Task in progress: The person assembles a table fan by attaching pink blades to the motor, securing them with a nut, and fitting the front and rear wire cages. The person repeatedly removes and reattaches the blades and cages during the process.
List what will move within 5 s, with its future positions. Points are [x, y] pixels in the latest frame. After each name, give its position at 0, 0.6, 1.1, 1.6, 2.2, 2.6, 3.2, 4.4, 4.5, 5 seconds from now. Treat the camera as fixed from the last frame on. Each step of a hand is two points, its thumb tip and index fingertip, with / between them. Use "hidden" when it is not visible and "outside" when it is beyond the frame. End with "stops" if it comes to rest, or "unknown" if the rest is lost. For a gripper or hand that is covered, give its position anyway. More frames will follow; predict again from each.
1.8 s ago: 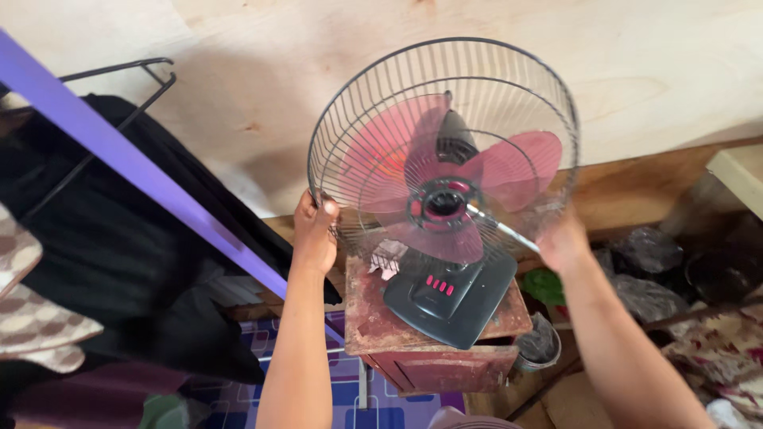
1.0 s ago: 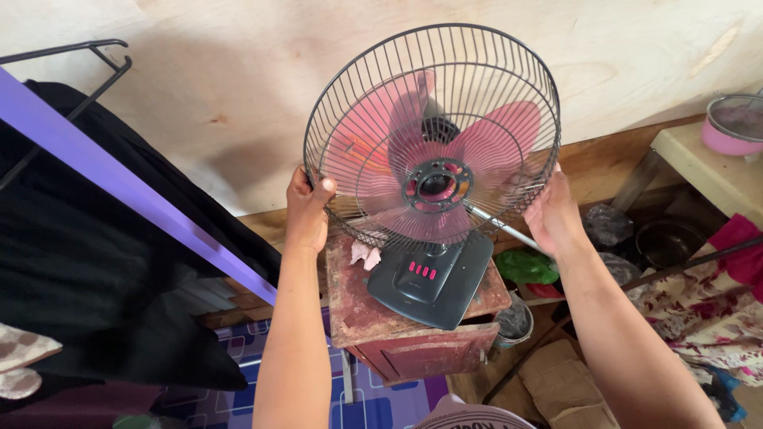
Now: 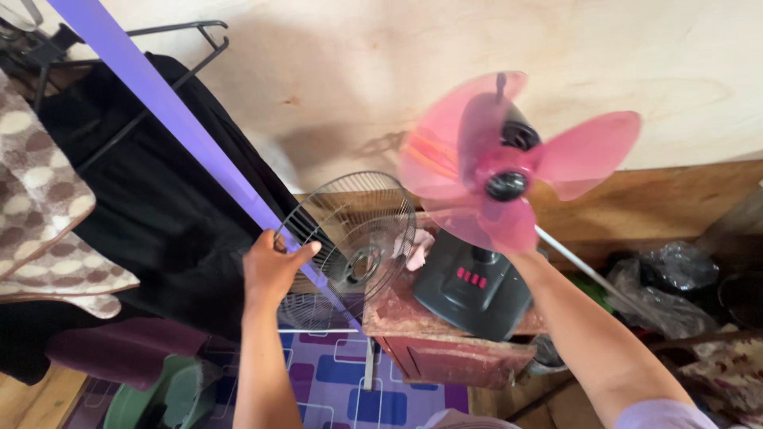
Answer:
black wire fan cage: [346, 253] [386, 214] [396, 199] [405, 201] [394, 197] stops
black round blade nut: [505, 185] [505, 185] [505, 185] [505, 185] [499, 174] [526, 185] [549, 182] stops
black fan base with motor: [480, 262] [479, 254] [457, 250] [457, 250] [457, 250] [475, 263] [483, 265] stops
left hand: [317, 246]/[289, 248] [363, 187]/[341, 175] [389, 155]/[385, 131] [406, 166]/[385, 137] [458, 214]/[447, 190] [496, 201]/[497, 178] [511, 204]/[510, 164] [507, 205]/[509, 191] [504, 205]/[508, 192] [511, 204]/[510, 194]
right hand: [479, 215]/[491, 197] [546, 218]/[549, 205] [575, 267]/[575, 255] [545, 222]/[568, 213] [529, 200]/[552, 195] [522, 205]/[552, 194] [537, 201]/[572, 176] [548, 199]/[566, 185] [547, 200]/[565, 186] [544, 203]/[572, 182]

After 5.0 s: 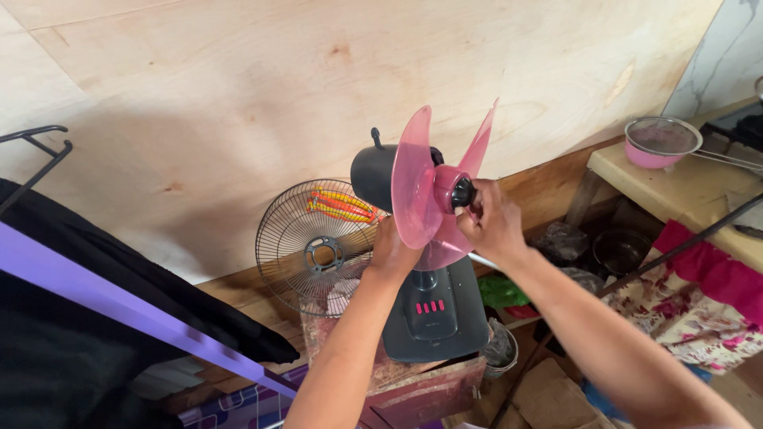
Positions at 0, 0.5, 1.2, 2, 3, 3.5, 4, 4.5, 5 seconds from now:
black fan base with motor: [426, 282] [432, 285] [429, 280] [429, 290] [428, 273] [428, 275] [432, 269] [433, 268] [428, 274]
left hand: [432, 219]/[427, 210] [430, 222]/[425, 200] [431, 223]/[430, 213] [438, 228]/[433, 212] [439, 217]/[431, 199] [437, 207]/[430, 173] [431, 174]/[413, 130] [440, 191]/[427, 151] [431, 218]/[427, 200]
right hand: [458, 210]/[473, 187] [461, 201]/[473, 192] [464, 199]/[466, 194] [459, 204]/[471, 188] [475, 198]/[483, 198] [451, 208]/[472, 186] [452, 215]/[475, 173] [456, 211]/[481, 192] [462, 189]/[480, 186]

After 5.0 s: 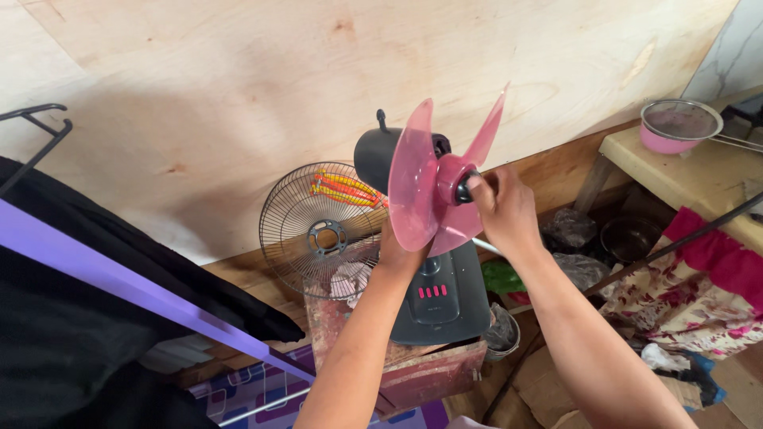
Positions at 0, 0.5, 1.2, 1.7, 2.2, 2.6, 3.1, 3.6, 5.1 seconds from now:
pink fan blades: [446, 180] [446, 180] [446, 180] [446, 180] [446, 180] [450, 187] [458, 189] [457, 190] [463, 188]
black round blade nut: [467, 187] [472, 186] [400, 319] [378, 349] stops
black fan base with motor: [430, 268] [430, 270] [423, 267] [423, 267] [423, 267] [433, 275] [438, 276] [439, 275] [438, 283]
left hand: [435, 212]/[431, 193] [436, 217]/[432, 199] [400, 309]/[394, 298] [388, 360]/[377, 337] [393, 232]/[382, 189] [440, 204]/[440, 152] [457, 199]/[451, 151] [456, 191]/[451, 150] [455, 176]/[447, 125]
right hand: [468, 183]/[487, 179] [459, 195]/[482, 184] [406, 323]/[406, 315] [386, 354]/[377, 334] [477, 226]/[499, 203] [436, 202]/[475, 172] [442, 202]/[476, 170] [440, 202]/[474, 172] [449, 187]/[478, 185]

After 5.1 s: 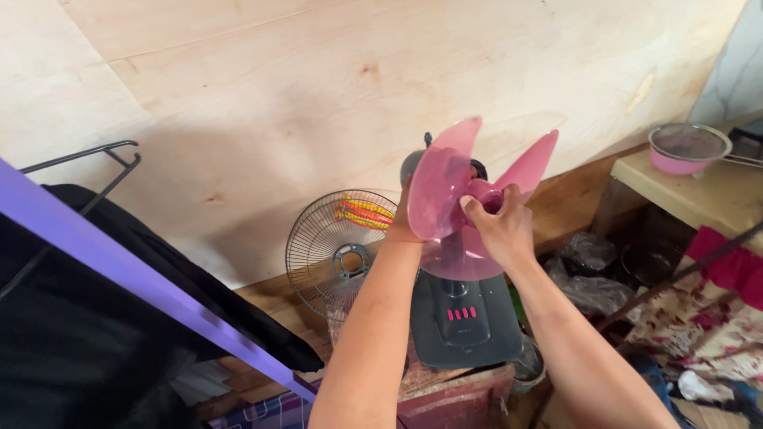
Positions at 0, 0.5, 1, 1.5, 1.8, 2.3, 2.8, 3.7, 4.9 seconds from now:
left hand: [469, 186]/[461, 142] [478, 171]/[455, 127] [464, 191]/[469, 166] [468, 193]/[466, 168] [461, 202]/[465, 173] [471, 199]/[474, 168] [482, 187]/[477, 162] [473, 207]/[475, 166] [470, 182]/[465, 157]
right hand: [464, 199]/[491, 197] [463, 206]/[496, 195] [463, 223]/[489, 190] [462, 221]/[489, 183] [462, 205]/[488, 189] [472, 192]/[505, 183] [462, 210]/[500, 184] [459, 215]/[495, 191] [463, 205]/[491, 195]

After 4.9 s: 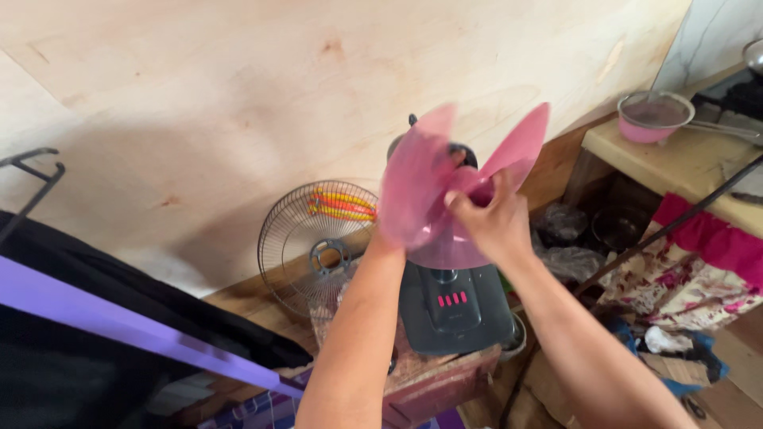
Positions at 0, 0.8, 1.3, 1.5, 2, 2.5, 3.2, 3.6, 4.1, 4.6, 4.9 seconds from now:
black wire fan cage: [321, 249] [321, 249] [321, 249] [321, 249] [321, 249] [321, 249] [304, 242] [237, 251] [345, 255] [454, 175] [469, 179]
pink fan blades: [463, 191] [512, 190] [494, 309] [457, 313] [403, 328] [401, 328] [406, 339] [384, 330] [381, 318] stops
black fan base with motor: [446, 276] [422, 201] [440, 246] [449, 257] stops
left hand: [459, 179]/[452, 151] [436, 152]/[426, 111] [467, 203]/[475, 157] [468, 203]/[473, 145] [298, 237]/[267, 239] [283, 303]/[283, 321] [251, 288]/[269, 304] [160, 367]/[199, 373] [191, 354]/[237, 364] [323, 240]/[342, 250] [342, 226]/[365, 241]
right hand: [450, 201]/[478, 187] [504, 185]/[540, 173] [483, 287]/[494, 298] [447, 291]/[463, 306] [393, 326]/[420, 301] [399, 333]/[417, 315] [410, 335]/[421, 323] [388, 319]/[394, 307] [407, 279]/[397, 281] [558, 192]/[512, 206] [556, 192]/[513, 206]

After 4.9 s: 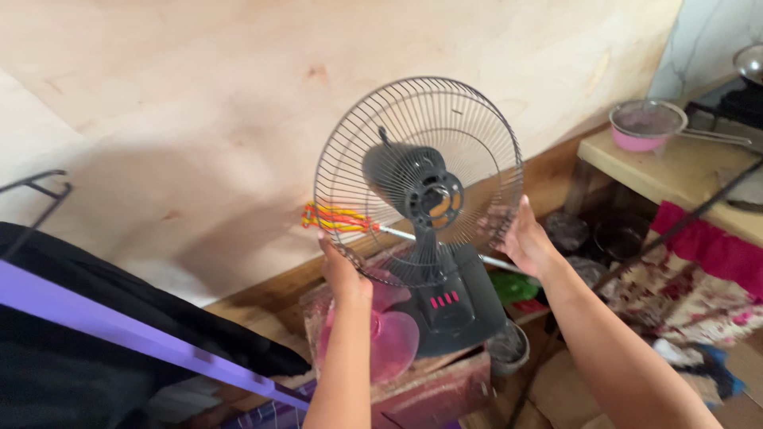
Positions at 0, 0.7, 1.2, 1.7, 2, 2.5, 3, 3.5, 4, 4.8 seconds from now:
black wire fan cage: [422, 185] [336, 337] [407, 221] [450, 181] [445, 178] [442, 172] [441, 170] [441, 161] stops
left hand: [319, 233]/[341, 247] [186, 290]/[210, 289] [288, 275]/[292, 233] [346, 211]/[351, 174] [358, 209]/[357, 174] [359, 203]/[359, 175] [360, 201]/[359, 173] [346, 203]/[343, 172] [358, 201]/[355, 171] [356, 199]/[360, 172]
right hand: [525, 196]/[487, 210] [461, 246]/[423, 246] [519, 178]/[507, 178] [545, 133]/[537, 138] [528, 132]/[519, 140] [525, 128]/[515, 134] [524, 120]/[514, 127] [532, 112]/[527, 113] [545, 110]/[537, 110] [520, 109]/[511, 120]

